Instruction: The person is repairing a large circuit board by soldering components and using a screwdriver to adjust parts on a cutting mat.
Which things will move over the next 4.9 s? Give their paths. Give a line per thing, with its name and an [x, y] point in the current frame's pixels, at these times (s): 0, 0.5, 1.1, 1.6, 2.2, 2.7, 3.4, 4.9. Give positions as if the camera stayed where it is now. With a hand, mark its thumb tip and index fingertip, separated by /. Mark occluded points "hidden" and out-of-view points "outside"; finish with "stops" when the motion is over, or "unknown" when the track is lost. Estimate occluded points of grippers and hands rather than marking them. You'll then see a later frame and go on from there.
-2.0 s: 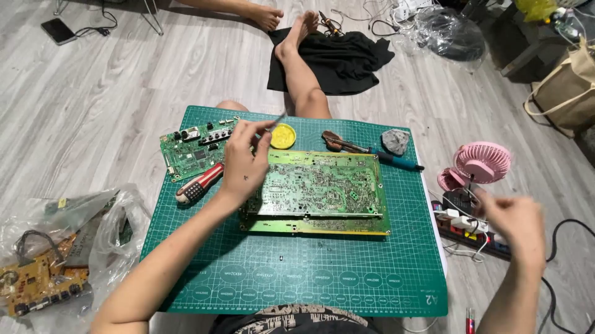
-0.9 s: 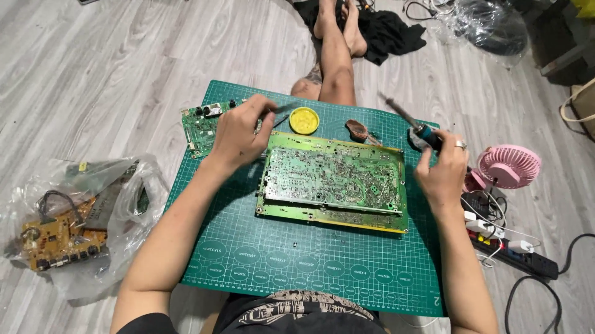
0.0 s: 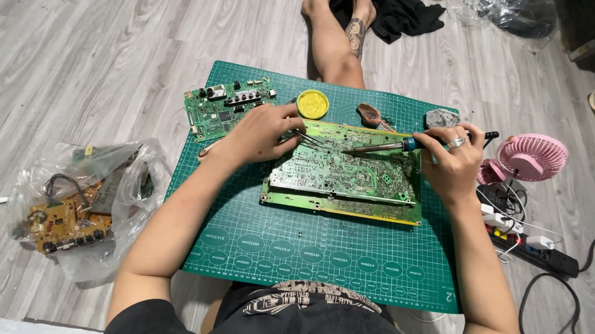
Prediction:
soldering iron with teal handle: [408, 144] [403, 145] [400, 146] [397, 147] [400, 147] [394, 145] [390, 148] [389, 149]
left hand: [298, 135]/[299, 132] [303, 133]/[303, 133] [303, 135]/[297, 133] [300, 128]/[295, 130] [298, 134]/[295, 134] [285, 132]/[284, 129] [289, 135]/[285, 133] [294, 132]/[286, 132]
right hand: [432, 139]/[414, 133] [427, 140]/[411, 136] [423, 143]/[408, 136] [419, 144]/[405, 137] [422, 144]/[408, 137] [416, 145]/[406, 138] [411, 146]/[399, 141] [411, 145]/[399, 141]

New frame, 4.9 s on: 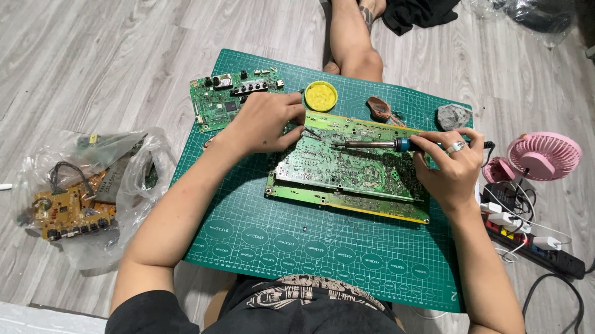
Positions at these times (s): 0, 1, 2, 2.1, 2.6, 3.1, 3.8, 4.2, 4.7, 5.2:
metal tweezers: [307, 131] [305, 134] [305, 132] [305, 132] [306, 131] [306, 132] [307, 123] [305, 130] [307, 129] [308, 114]
left hand: [301, 125]/[293, 124] [299, 128]/[289, 127] [297, 124]/[292, 126] [298, 123]/[292, 126] [302, 122]/[295, 123] [298, 127]/[294, 127] [306, 120]/[302, 117] [298, 126]/[295, 121] [299, 125]/[297, 123] [303, 110]/[303, 108]
right hand: [422, 141]/[410, 137] [423, 142]/[409, 137] [420, 143]/[406, 140] [423, 142]/[405, 140] [425, 144]/[407, 145] [424, 145]/[405, 145] [423, 149]/[403, 147] [422, 154]/[407, 146] stops

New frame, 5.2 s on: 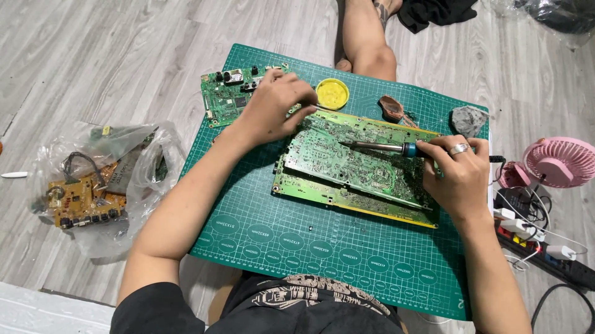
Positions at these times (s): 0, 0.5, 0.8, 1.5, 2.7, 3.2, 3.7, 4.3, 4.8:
soldering iron with teal handle: [409, 149] [415, 152] [428, 145] [437, 124] [431, 124] stops
metal tweezers: [319, 110] [319, 122] [320, 114] [316, 102] [310, 106] [310, 95] [314, 94] stops
large green circuit board with silver edge: [357, 161] [359, 164] [359, 163] [359, 163] [359, 163] [359, 165] [359, 162] [361, 159] [367, 155]
left hand: [314, 107]/[314, 105] [315, 120]/[315, 115] [313, 114]/[313, 108] [305, 104]/[303, 101] [312, 107]/[311, 88] [308, 94]/[288, 115] [312, 98]/[291, 119] [311, 101]/[298, 127] [311, 97]/[300, 126]
right hand: [429, 155]/[420, 144] [436, 156]/[422, 145] [440, 153]/[436, 138] [450, 138]/[452, 124] [441, 140]/[436, 136] [448, 140]/[441, 140] [444, 139]/[445, 146] [437, 139]/[444, 140] [450, 134]/[455, 131]

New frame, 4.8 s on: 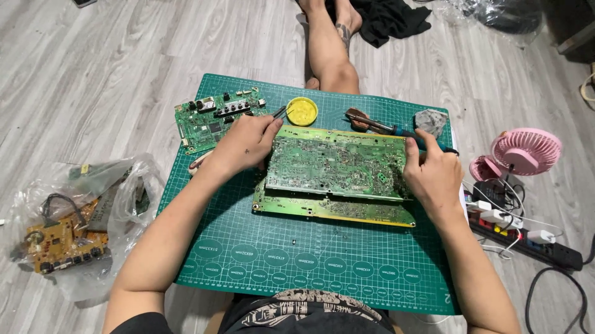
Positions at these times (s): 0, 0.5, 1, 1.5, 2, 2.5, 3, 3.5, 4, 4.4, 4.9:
metal tweezers: [283, 115] [284, 119] [281, 113] [285, 113] [283, 116] [269, 107] [264, 98] [263, 98] [268, 106] [265, 99] [264, 100]
left hand: [278, 119]/[270, 148] [281, 125]/[268, 147] [278, 117]/[265, 142] [285, 118]/[271, 144] [287, 121]/[268, 139] [278, 120]/[264, 132] [274, 120]/[261, 130] [271, 120]/[262, 128] [275, 130]/[265, 136] [274, 127]/[259, 130] [270, 122]/[259, 128]
right hand: [410, 141]/[416, 138] [412, 141]/[416, 138] [409, 141]/[413, 144] [409, 142]/[413, 141] [411, 142]/[413, 139] [413, 141]/[402, 154] [418, 140]/[404, 154] [425, 139]/[403, 149] [413, 141]/[400, 153] [421, 140]/[409, 145] [425, 140]/[407, 151]

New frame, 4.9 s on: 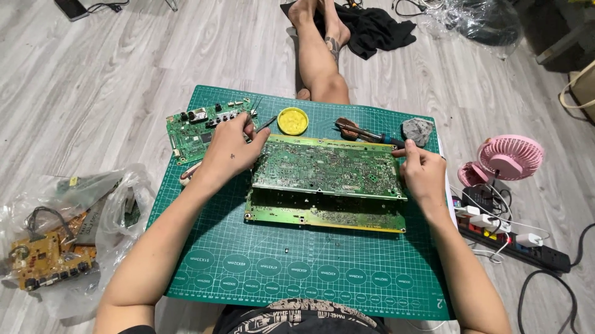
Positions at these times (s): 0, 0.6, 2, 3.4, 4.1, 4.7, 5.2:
metal tweezers: [253, 109] [246, 102] [261, 123] [285, 164] [289, 173] stops
large green circuit board with silver edge: [328, 169] [327, 168] [323, 180] stops
left hand: [260, 131]/[249, 136] [257, 128]/[246, 134] [259, 129]/[249, 141] [272, 161]/[280, 158] [278, 170]/[276, 168] [282, 146]/[287, 146] [266, 145]/[267, 127]
right hand: [409, 145]/[393, 155] [412, 143]/[393, 155] [415, 156]/[412, 142] [403, 156]/[404, 144] [402, 156]/[402, 143] [399, 147]/[407, 128] [397, 146]/[404, 129]

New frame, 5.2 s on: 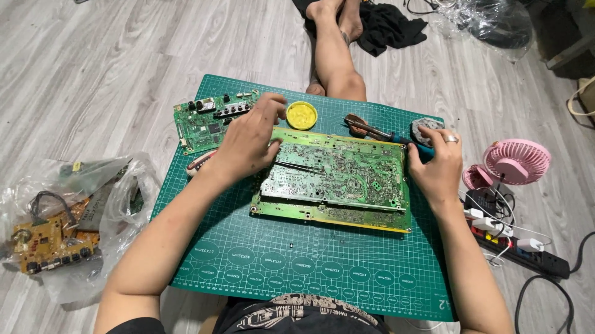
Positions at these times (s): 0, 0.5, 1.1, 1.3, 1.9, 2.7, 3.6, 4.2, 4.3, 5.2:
soldering iron with teal handle: [395, 137] [397, 139] [395, 139] [395, 139] [396, 140] [397, 140] [398, 139] [410, 136] [408, 142] [401, 138]
left hand: [279, 138]/[281, 119] [273, 128]/[286, 119] [289, 135]/[275, 141] [289, 134]/[275, 140] [287, 121]/[274, 134] [289, 120]/[277, 135] [296, 146]/[291, 146] [291, 148]/[287, 147] [292, 152]/[285, 150] [242, 131]/[235, 126]
right hand: [412, 145]/[420, 128] [413, 144]/[419, 129] [413, 146]/[419, 131] [413, 147]/[419, 132] [413, 147]/[419, 131] [413, 147]/[419, 132] [410, 155]/[404, 137] [414, 143]/[417, 130] [415, 146]/[413, 134] [410, 151]/[411, 136]

